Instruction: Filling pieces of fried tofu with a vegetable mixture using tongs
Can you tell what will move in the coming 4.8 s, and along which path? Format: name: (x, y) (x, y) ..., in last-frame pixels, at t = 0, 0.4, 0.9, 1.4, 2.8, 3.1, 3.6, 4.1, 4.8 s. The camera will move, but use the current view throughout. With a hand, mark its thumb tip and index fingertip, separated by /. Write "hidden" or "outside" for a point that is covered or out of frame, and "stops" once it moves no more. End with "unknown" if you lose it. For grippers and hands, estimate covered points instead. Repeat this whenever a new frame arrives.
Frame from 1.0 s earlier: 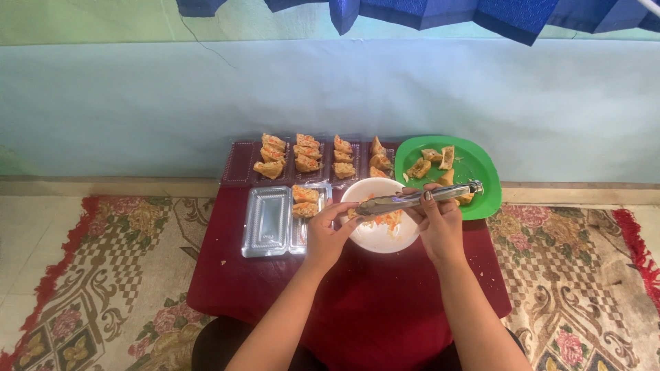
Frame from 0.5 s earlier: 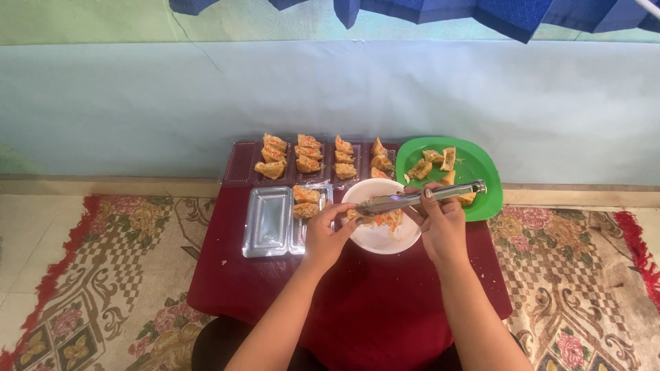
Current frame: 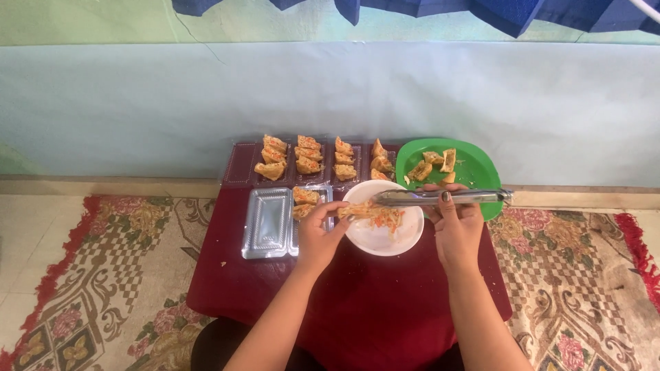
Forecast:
metal tongs: (441, 197) (423, 221) (413, 227) (428, 224) (426, 229) (415, 227) (399, 214) (425, 206) (412, 197)
left hand: (353, 216)/(347, 203) (341, 219)/(339, 207) (349, 228)/(347, 213) (348, 230)/(348, 214) (343, 224)/(343, 211) (343, 224)/(344, 210) (345, 223)/(344, 210) stops
right hand: (448, 192)/(452, 188) (397, 223)/(421, 210) (389, 234)/(416, 220) (406, 224)/(425, 220) (405, 226)/(422, 223) (391, 229)/(408, 221) (383, 224)/(394, 207) (412, 206)/(424, 199) (394, 205)/(405, 192)

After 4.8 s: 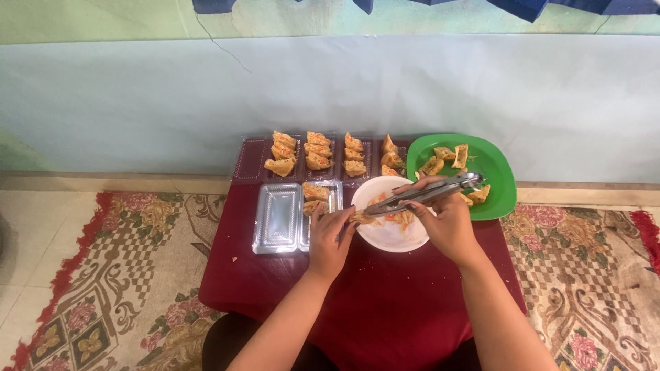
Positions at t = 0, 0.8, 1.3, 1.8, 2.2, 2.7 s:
metal tongs: (423, 194) (422, 192) (423, 200) (450, 197) (424, 213) (431, 203)
right hand: (405, 202)/(416, 189) (411, 197)/(420, 183) (410, 204)/(420, 192) (433, 198)/(453, 191) (413, 228)/(427, 199) (431, 225)/(440, 181)

